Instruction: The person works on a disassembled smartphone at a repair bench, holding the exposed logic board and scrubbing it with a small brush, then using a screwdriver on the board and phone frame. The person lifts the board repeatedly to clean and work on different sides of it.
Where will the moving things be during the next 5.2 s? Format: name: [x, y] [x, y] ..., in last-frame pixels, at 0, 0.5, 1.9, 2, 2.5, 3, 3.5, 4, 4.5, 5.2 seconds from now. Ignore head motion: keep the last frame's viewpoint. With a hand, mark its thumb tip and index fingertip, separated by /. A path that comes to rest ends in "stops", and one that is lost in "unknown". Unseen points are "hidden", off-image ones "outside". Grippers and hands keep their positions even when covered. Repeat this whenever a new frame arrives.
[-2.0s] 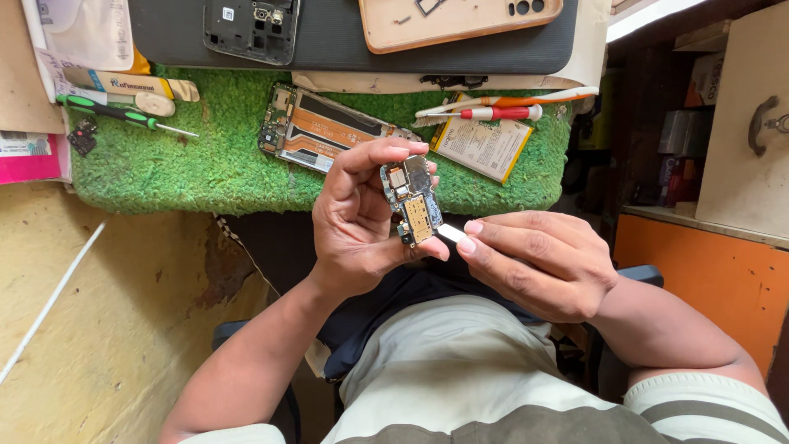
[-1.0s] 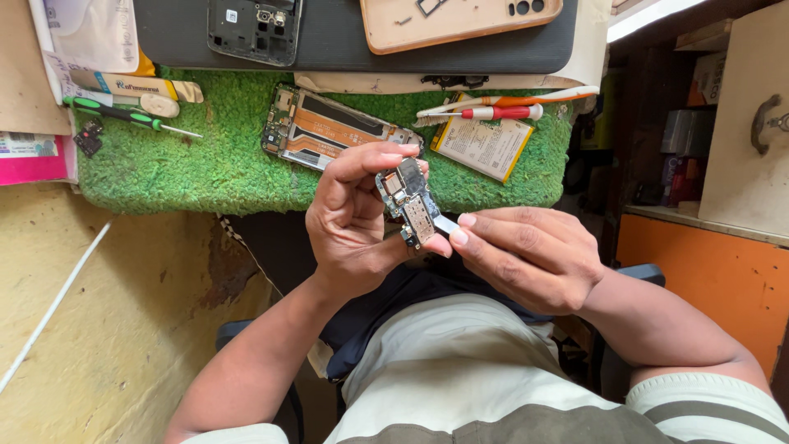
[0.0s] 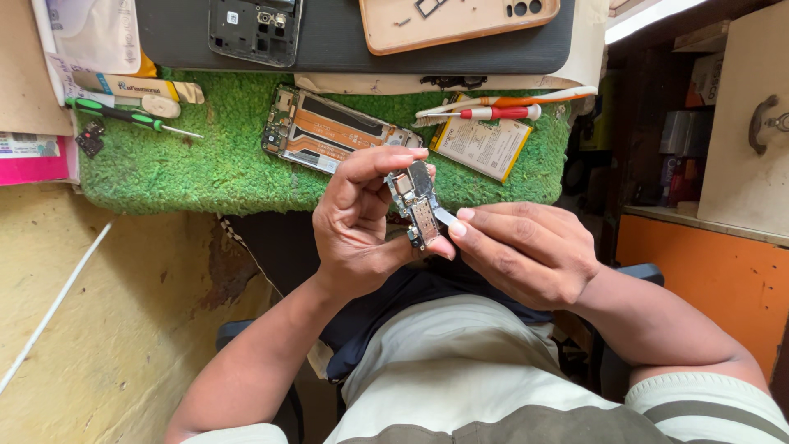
phone logic board: [415, 205] [423, 211] [430, 212] [418, 204] [397, 190] [411, 204] [411, 204] [416, 204] [421, 209] [416, 200]
small metal pry blade: [446, 218] [450, 218] [454, 214] [486, 188] [448, 194] [449, 234] [448, 235] [452, 231] [454, 221] [456, 228]
left hand: [445, 250]/[402, 171] [449, 257]/[411, 175] [452, 262]/[422, 174] [443, 260]/[405, 166] [425, 248]/[381, 148] [438, 256]/[392, 167] [438, 254]/[392, 167] [442, 256]/[399, 169] [447, 260]/[406, 172] [444, 250]/[402, 163]
right hand: [457, 237]/[456, 226] [456, 237]/[459, 227] [470, 229]/[474, 220] [496, 203]/[502, 196] [466, 217]/[457, 203] [467, 250]/[465, 239] [464, 251]/[465, 242] [462, 247]/[467, 237] [461, 240]/[465, 229] [469, 241]/[464, 234]

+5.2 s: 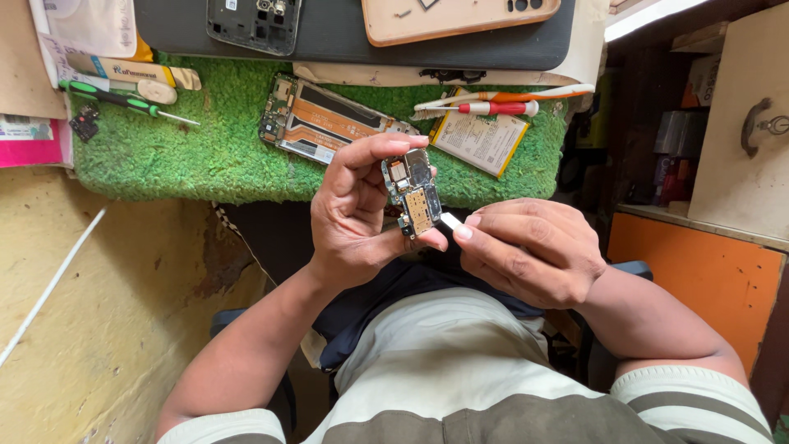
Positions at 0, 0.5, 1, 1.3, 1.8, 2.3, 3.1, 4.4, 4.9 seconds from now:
phone logic board: [412, 192] [415, 196] [418, 200] [419, 200] [418, 201] [420, 202] [421, 204] [382, 165] [373, 149]
small metal pry blade: [451, 222] [449, 218] [448, 211] [449, 215] [448, 227] [446, 223] [448, 230] [484, 130] [488, 134]
left hand: [439, 243]/[400, 155] [440, 248]/[403, 160] [441, 251]/[407, 163] [443, 252]/[409, 162] [441, 251]/[408, 162] [442, 247]/[413, 165] [442, 249]/[410, 165] [416, 219]/[368, 128] [402, 205]/[357, 106]
right hand: [463, 234]/[459, 227] [457, 233]/[457, 226] [457, 233]/[457, 226] [456, 237]/[457, 228] [455, 240]/[456, 234] [449, 242]/[456, 234] [453, 243]/[457, 239] [492, 140]/[496, 134] [554, 103]/[550, 93]

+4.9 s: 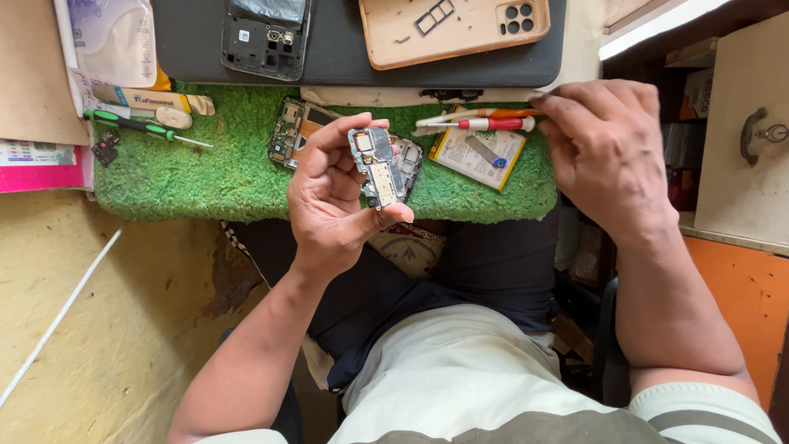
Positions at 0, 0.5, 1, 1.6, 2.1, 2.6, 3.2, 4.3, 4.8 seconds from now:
phone logic board: [377, 166] [386, 173] [377, 170] [380, 173] [385, 179] [386, 186] [396, 187] [431, 259] [442, 280]
orange and white toothbrush: [503, 113] [504, 119] [493, 138] [485, 183] [490, 183] [498, 155] [502, 167] [550, 85] [486, 123]
left hand: [406, 219]/[361, 126] [403, 228]/[374, 131] [396, 225]/[374, 122] [396, 235]/[377, 128] [404, 238]/[386, 126] [403, 243]/[388, 138] [412, 250]/[397, 133] [390, 306]/[476, 215] [388, 321]/[491, 248]
right hand: [552, 118]/[547, 109] [552, 118]/[554, 109] [533, 146]/[502, 130] [532, 170]/[494, 152] [531, 173]/[497, 159] [539, 171]/[501, 158] [538, 161]/[507, 144] [569, 100]/[560, 83] [515, 129]/[508, 107]

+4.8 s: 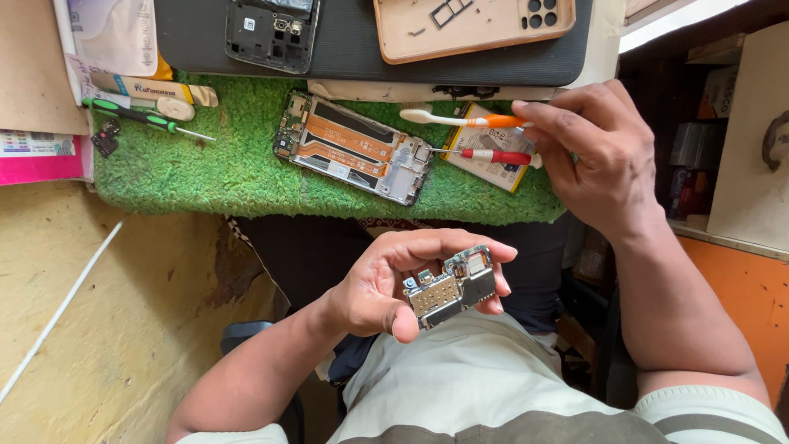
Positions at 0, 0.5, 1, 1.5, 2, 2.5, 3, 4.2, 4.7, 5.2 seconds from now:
phone logic board: [450, 286] [450, 289] [453, 241] [455, 214] [441, 215] [438, 209] [435, 206] [452, 209] [456, 215] [453, 231]
small metal pry blade: [502, 145] [502, 145] [502, 145] [502, 145] [502, 145] hidden hidden [581, 175] [536, 187] [509, 214]
orange and white toothbrush: [499, 121] [489, 106] stops
red and white screwdriver: [493, 155] [493, 155] [493, 155] [493, 155] [493, 155] [489, 137] [486, 183] stops
left hand: [394, 330]/[501, 252] [396, 323]/[494, 253] [402, 243]/[479, 241] [422, 239]/[476, 227] [446, 221]/[451, 213] [445, 213]/[449, 207] [441, 208]/[446, 204] [457, 212]/[471, 199] [461, 215]/[475, 211] [453, 228]/[470, 234]
right hand: [529, 127]/[523, 104] [525, 121]/[526, 98] [503, 238]/[489, 215] [487, 209]/[492, 201] [530, 154]/[529, 143] [499, 153]/[510, 135] [489, 195]/[496, 158] [583, 181]/[594, 166] [555, 201]/[547, 185] [527, 221]/[527, 208]

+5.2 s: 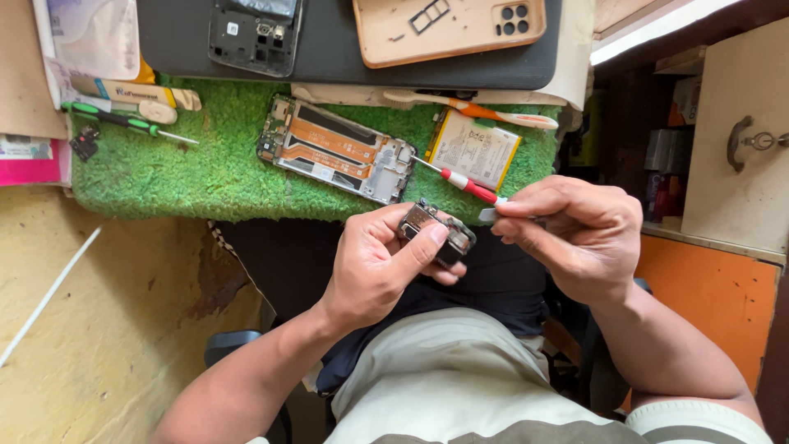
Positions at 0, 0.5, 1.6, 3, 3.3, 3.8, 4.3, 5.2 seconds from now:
phone logic board: [438, 233] [428, 255] [430, 263] [433, 260] stops
small metal pry blade: [491, 215] [470, 244] [467, 260] [466, 260] [474, 257] stops
left hand: [437, 230]/[454, 236] [437, 254]/[457, 256] [443, 263]/[457, 267] [448, 266]/[450, 275] [451, 268]/[450, 268] [448, 262]/[449, 270] [453, 263]/[448, 271] [454, 267]/[456, 257]
right hand: [509, 222]/[508, 209] [491, 252]/[486, 236] [476, 278]/[479, 262] [474, 286]/[472, 265] [479, 269]/[482, 254] [486, 266]/[491, 252] [481, 268]/[486, 253] [490, 262]/[492, 247]

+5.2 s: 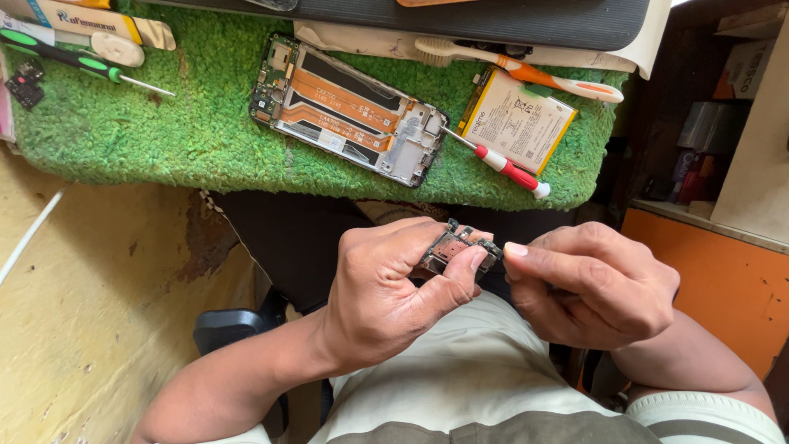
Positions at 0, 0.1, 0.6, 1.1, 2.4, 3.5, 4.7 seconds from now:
phone logic board: [460, 249] [460, 251] [449, 246] [446, 243] [431, 204] [442, 171] [432, 165]
small metal pry blade: [501, 247] [503, 241] [498, 253] [500, 252] [517, 118] hidden [505, 124]
white oval eraser: [117, 49] [117, 49] [117, 49] [117, 49] [117, 49] hidden [463, 196]
left hand: [480, 263]/[482, 249] [478, 267]/[481, 250] [462, 249]/[478, 250] [458, 245]/[474, 246] [434, 209]/[449, 200] [438, 172]/[430, 123] [436, 177]/[428, 132]
right hand: [517, 254]/[524, 241] [518, 252]/[528, 236] [512, 250]/[514, 250] [511, 268]/[506, 258] [545, 127]/[531, 119] unknown

